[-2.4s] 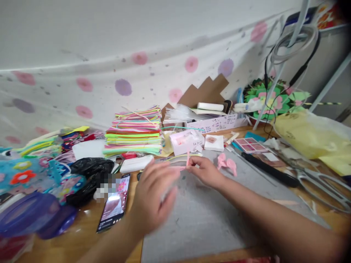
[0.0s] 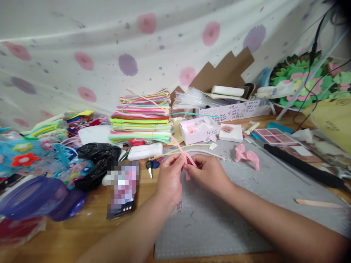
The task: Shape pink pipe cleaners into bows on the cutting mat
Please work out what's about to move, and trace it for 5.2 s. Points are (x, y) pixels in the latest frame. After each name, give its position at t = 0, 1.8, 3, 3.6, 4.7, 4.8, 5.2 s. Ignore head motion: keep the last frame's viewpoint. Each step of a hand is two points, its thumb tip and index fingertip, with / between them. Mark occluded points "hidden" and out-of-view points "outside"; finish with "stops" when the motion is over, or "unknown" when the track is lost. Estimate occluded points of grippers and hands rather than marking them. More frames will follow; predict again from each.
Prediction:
pink pipe cleaner bunch: (184, 159) (199, 163) (183, 153) (193, 157) (193, 165) (193, 165) (193, 162)
right hand: (186, 167)/(186, 174) (200, 167)/(204, 174) (191, 168)/(185, 166) (197, 154)/(200, 161) (194, 167)/(198, 174) (194, 168)/(198, 175) (197, 166)/(199, 172)

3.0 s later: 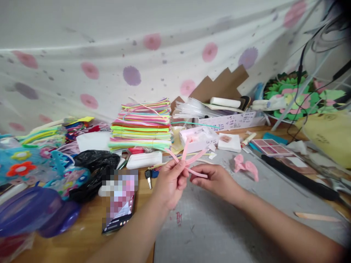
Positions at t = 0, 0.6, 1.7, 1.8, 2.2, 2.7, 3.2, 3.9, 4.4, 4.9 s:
pink pipe cleaner bunch: (185, 164) (194, 167) (195, 176) (195, 176) (194, 173) (193, 171) (194, 173) (192, 177) (191, 170) (195, 171)
left hand: (187, 162)/(185, 168) (195, 170)/(195, 180) (198, 173)/(193, 184) (197, 172)/(192, 180) (190, 169)/(191, 177) (193, 173)/(191, 177) (195, 171)/(190, 175) (197, 172)/(192, 176) (187, 163)/(185, 168) (195, 170)/(192, 180)
right hand: (192, 179)/(186, 177) (199, 165)/(201, 172) (195, 178)/(200, 185) (196, 179)/(200, 187) (199, 177)/(200, 184) (197, 176)/(202, 183) (196, 178)/(198, 183) (194, 178)/(197, 190) (196, 169)/(197, 181) (201, 164)/(208, 178)

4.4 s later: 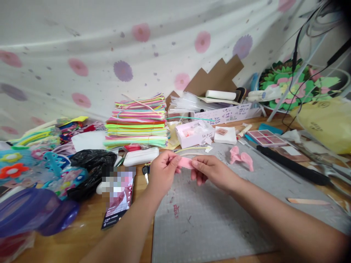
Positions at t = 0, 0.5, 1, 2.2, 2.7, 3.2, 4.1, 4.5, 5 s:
pink pipe cleaner bunch: (185, 163) (189, 164) (191, 165) (192, 160) (194, 165) (195, 175) (187, 165) (185, 165) (188, 166)
left hand: (181, 157)/(180, 162) (189, 163)/(187, 173) (192, 163)/(189, 172) (189, 163)/(191, 171) (195, 165)/(194, 175) (198, 167)/(197, 180) (195, 174)/(188, 184) (187, 161)/(187, 171) (189, 163)/(190, 166)
right hand: (190, 162)/(192, 174) (195, 157)/(202, 170) (196, 155)/(197, 164) (198, 154)/(203, 168) (195, 156)/(195, 164) (191, 162)/(191, 164) (188, 164)/(192, 173) (189, 165)/(185, 174) (192, 167)/(195, 175)

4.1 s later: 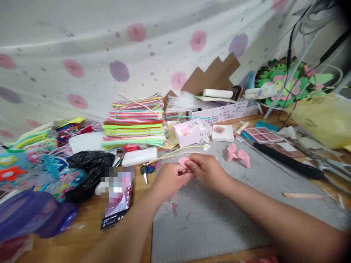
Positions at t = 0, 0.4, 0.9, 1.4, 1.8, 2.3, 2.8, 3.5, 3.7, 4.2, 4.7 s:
left hand: (192, 172)/(186, 182) (185, 159)/(185, 169) (187, 162)/(188, 164) (191, 165)/(187, 169) (194, 166)/(194, 174) (188, 160)/(193, 165) (188, 161)/(191, 168) (185, 161)/(184, 175) (186, 161)/(186, 177) (190, 160)/(187, 175) (190, 166)/(188, 177)
right hand: (186, 162)/(190, 172) (186, 164)/(183, 173) (189, 166)/(192, 174) (192, 159)/(194, 160) (191, 165)/(188, 158) (190, 161)/(193, 164) (188, 159)/(193, 165) (186, 163)/(188, 167) (187, 163)/(189, 165) (188, 163)/(187, 164) (190, 165)/(187, 165)

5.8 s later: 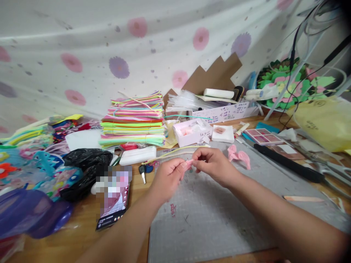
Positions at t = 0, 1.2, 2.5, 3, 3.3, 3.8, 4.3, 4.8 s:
right hand: (192, 163)/(195, 165) (196, 168)/(191, 174) (192, 167)/(190, 170) (192, 174)/(191, 171) (190, 169)/(193, 169) (188, 164)/(189, 165) (190, 165)/(187, 169) (190, 169)/(188, 170)

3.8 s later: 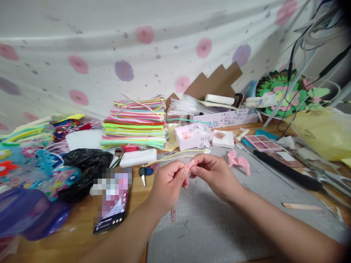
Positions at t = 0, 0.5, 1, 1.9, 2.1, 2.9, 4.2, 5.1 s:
pink pipe cleaner bunch: (189, 167) (186, 169) (187, 171) (191, 181) (191, 176) (195, 176) (190, 174) (188, 175)
left hand: (188, 168)/(189, 182) (185, 167)/(187, 177) (190, 168)/(187, 179) (190, 181)/(188, 189) (191, 176)/(188, 187) (194, 176)/(192, 189) (193, 174)/(191, 184) (190, 174)/(187, 186)
right hand: (190, 168)/(191, 169) (191, 169)/(189, 173) (192, 173)/(189, 174) (194, 178)/(196, 182) (198, 173)/(195, 171) (195, 175)/(197, 178) (197, 175)/(190, 176) (194, 175)/(191, 175)

